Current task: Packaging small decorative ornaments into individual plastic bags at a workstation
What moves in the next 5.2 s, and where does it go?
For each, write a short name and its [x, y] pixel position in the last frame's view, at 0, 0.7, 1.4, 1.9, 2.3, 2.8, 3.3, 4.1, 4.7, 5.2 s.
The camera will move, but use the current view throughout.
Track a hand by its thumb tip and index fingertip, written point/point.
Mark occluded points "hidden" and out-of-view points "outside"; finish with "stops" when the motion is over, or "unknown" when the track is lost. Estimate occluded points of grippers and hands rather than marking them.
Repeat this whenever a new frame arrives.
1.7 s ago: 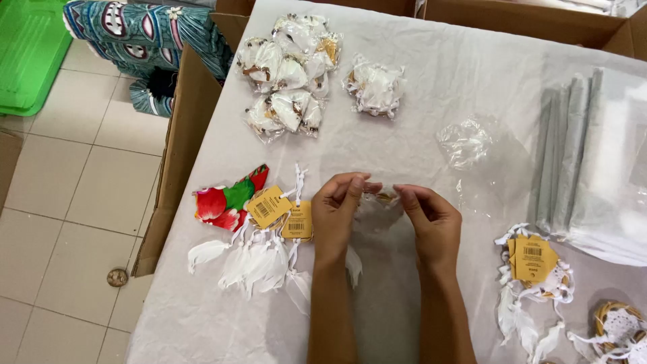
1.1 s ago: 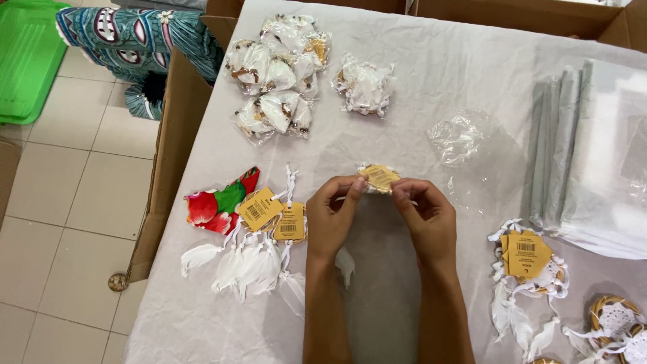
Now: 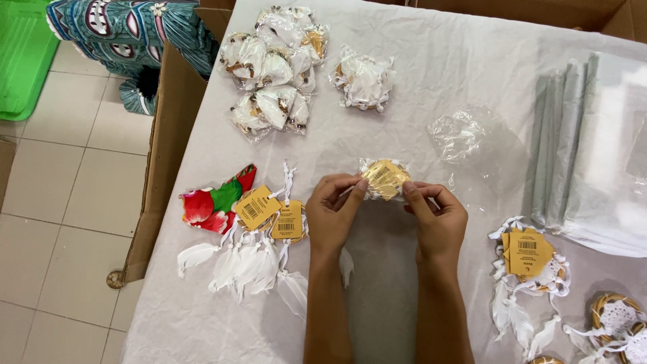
bagged white dreamcatcher ornament: [384, 179] [383, 177] [354, 174] [363, 185] [367, 182] [377, 181] [380, 193] [381, 196] [369, 186] [377, 154]
left hand: [369, 182]/[362, 180] [359, 186]/[350, 183] [319, 168]/[345, 152] [332, 178]/[353, 162] [349, 183]/[355, 184] [353, 177]/[360, 172] [358, 187]/[361, 183] [357, 178]/[360, 178] [352, 183]/[347, 179] [367, 146]/[354, 145]
right hand: [405, 183]/[410, 195] [408, 185]/[419, 200] [373, 203]/[360, 209] [384, 189]/[390, 188] [391, 186]/[390, 186] [382, 190]/[392, 184] [400, 180]/[401, 188] [403, 180]/[397, 189] [390, 183]/[386, 181] [450, 174]/[435, 163]

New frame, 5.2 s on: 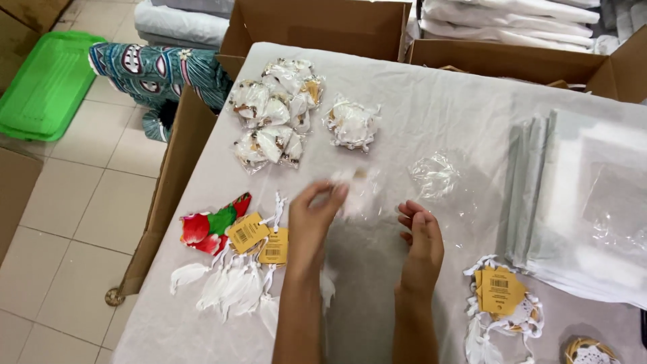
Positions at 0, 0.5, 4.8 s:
bagged white dreamcatcher ornament: [357, 193] [394, 108] [394, 108]
left hand: [347, 186]/[338, 184] [377, 95]/[358, 63] unknown
right hand: [421, 215]/[409, 205] [415, 216]/[406, 203] outside

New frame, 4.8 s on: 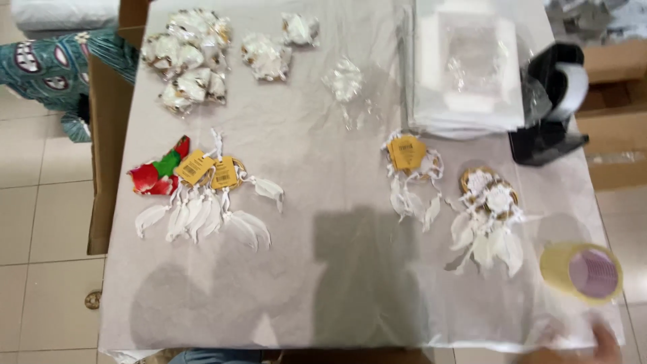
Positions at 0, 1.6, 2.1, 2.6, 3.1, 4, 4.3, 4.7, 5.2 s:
white crochet dreamcatcher with feathers: hidden hidden [446, 223] [429, 198] stops

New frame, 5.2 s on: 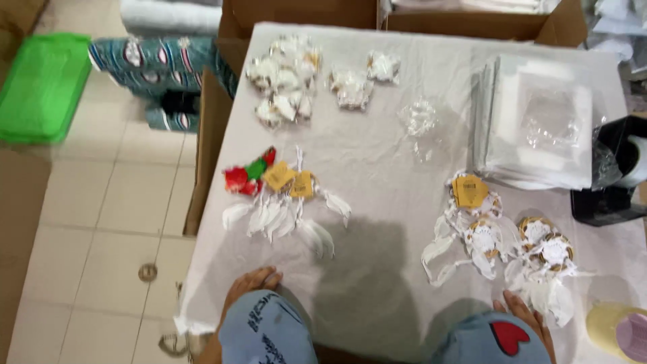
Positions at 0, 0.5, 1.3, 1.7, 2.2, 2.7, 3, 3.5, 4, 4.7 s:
crinkled clear plastic bag: [419, 117] [419, 117] [419, 117] [410, 118] [411, 159] [394, 183] [402, 196] [377, 171] [386, 160] [405, 143]
left hand: [275, 297]/[279, 276] [221, 243]/[225, 238] [394, 173]/[392, 187] [390, 171]/[390, 186] [386, 197]/[375, 175] [366, 178]/[371, 159] [373, 177]/[368, 157] [355, 170]/[360, 159] [353, 169]/[357, 160] [401, 139]/[399, 135]
right hand: [500, 334]/[495, 299] [495, 321]/[494, 293] [411, 160]/[435, 149] [430, 153]/[431, 154] [429, 179]/[424, 170] [420, 200]/[416, 191] [410, 211]/[401, 205] [441, 191]/[434, 184] [473, 184]/[466, 178] outside

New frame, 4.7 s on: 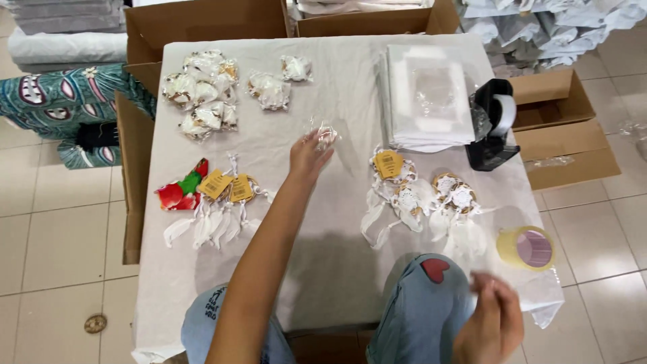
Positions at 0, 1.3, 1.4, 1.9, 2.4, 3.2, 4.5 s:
crinkled clear plastic bag: [327, 135] [353, 113] stops
small clear plastic bag: hidden [340, 182] [333, 184] [342, 198] [340, 210] [334, 207] [328, 209]
left hand: [322, 133]/[321, 130] [311, 180]/[319, 178] [310, 176]/[315, 170] [329, 192]/[326, 177] [321, 197]/[323, 189] [316, 210]/[323, 195] [307, 206]/[323, 199]
right hand: [489, 290]/[487, 287] [362, 185]/[356, 180] [353, 187]/[349, 182] [353, 183]/[355, 171] [350, 192]/[348, 184] [341, 201]/[338, 194] [338, 210]/[334, 204]

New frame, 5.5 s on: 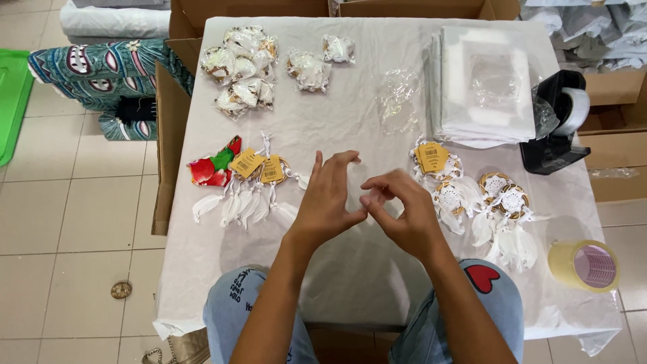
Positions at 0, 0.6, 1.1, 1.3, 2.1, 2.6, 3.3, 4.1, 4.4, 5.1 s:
small clear plastic bag: [362, 197] [369, 203] [364, 203] [370, 200] [240, 149] [212, 151] [288, 157] [340, 186] [312, 181] [312, 181]
feathered dreamcatcher with yellow tag: [272, 170] [272, 170] [272, 170] [272, 170] [272, 170] [270, 168] [349, 103] [384, 133] [358, 199] [354, 188]
feathered dreamcatcher with yellow tag: [247, 163] [247, 163] [247, 163] [247, 163] [247, 163] [264, 163] [288, 164] stops
left hand: [367, 207]/[358, 156] [377, 224]/[374, 154] [369, 206]/[375, 166] [369, 210]/[377, 168] [261, 148]/[226, 133] [231, 150]/[194, 140] [298, 166]/[277, 145] [362, 169]/[333, 145] [332, 152]/[370, 172] [345, 157]/[363, 156]
right hand: [363, 199]/[363, 185] [377, 190]/[370, 184] [366, 202]/[365, 188] [360, 212]/[368, 178] [365, 180]/[365, 163] [267, 177]/[292, 155] [365, 105]/[360, 96] [396, 137]/[399, 129] [373, 197]/[368, 196] [364, 187]/[364, 177]

